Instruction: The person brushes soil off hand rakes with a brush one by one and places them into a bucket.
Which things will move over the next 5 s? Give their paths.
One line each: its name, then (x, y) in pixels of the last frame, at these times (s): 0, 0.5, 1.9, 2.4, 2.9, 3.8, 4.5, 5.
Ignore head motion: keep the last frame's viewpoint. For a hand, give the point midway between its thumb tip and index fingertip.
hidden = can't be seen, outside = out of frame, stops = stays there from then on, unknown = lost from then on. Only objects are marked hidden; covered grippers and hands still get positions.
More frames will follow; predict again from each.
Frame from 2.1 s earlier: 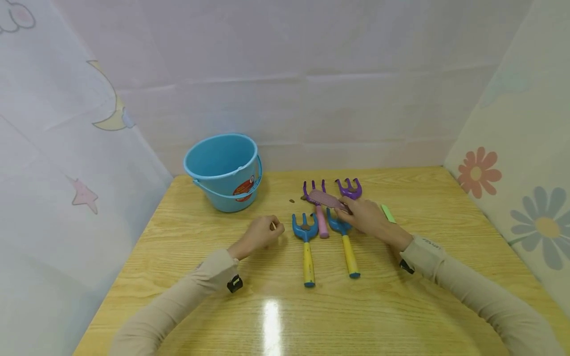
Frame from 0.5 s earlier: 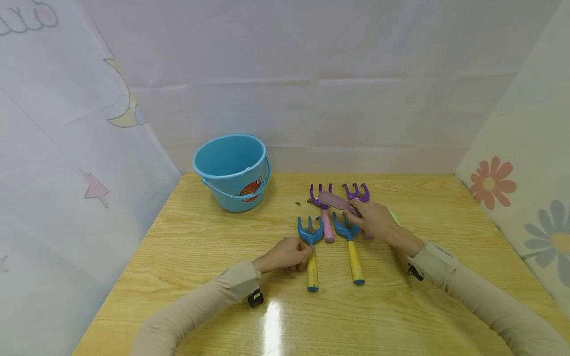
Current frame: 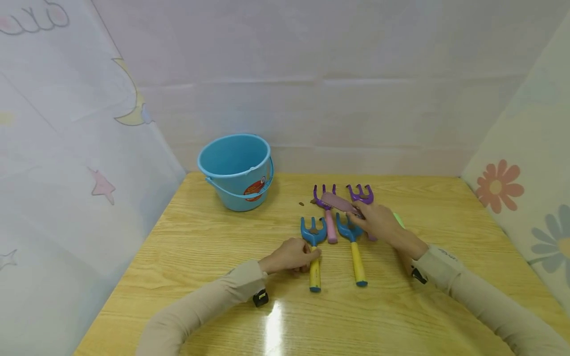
blue hand rake with yellow handle: (314, 252) (315, 254) (312, 255) (309, 253) (308, 250) (304, 245) (301, 242) (300, 240)
left hand: (320, 262) (321, 262) (319, 264) (316, 260) (315, 256) (311, 250) (310, 246) (309, 245)

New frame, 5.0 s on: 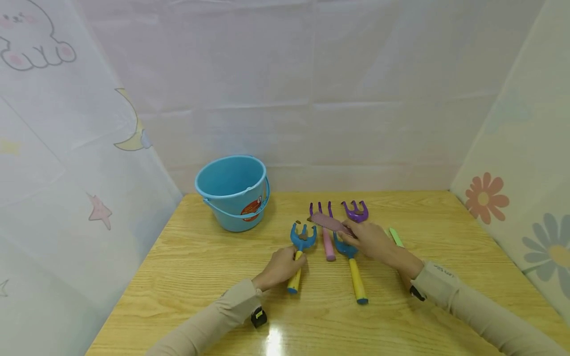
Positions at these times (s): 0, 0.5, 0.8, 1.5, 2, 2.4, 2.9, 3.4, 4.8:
pink brush: (332, 224) (322, 234) (323, 234) (324, 231) (323, 233) (323, 231) (327, 231) stops
blue hand rake with yellow handle: (298, 256) (297, 255) (297, 255) (297, 254) (296, 254) (295, 253) (292, 253) (288, 248) (261, 195)
left hand: (308, 260) (306, 260) (306, 259) (306, 259) (306, 259) (304, 259) (302, 258) (297, 252) (267, 201)
right hand: (346, 232) (339, 241) (339, 242) (340, 240) (339, 241) (339, 240) (343, 241) (344, 237) (346, 237)

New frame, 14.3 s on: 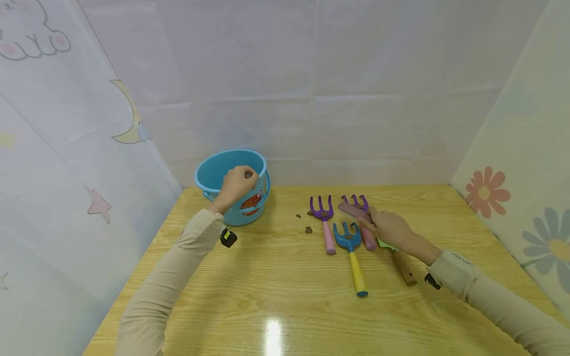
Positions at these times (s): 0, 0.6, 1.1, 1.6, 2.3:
left hand: (263, 177) (282, 194) (292, 206) (301, 213) (314, 223)

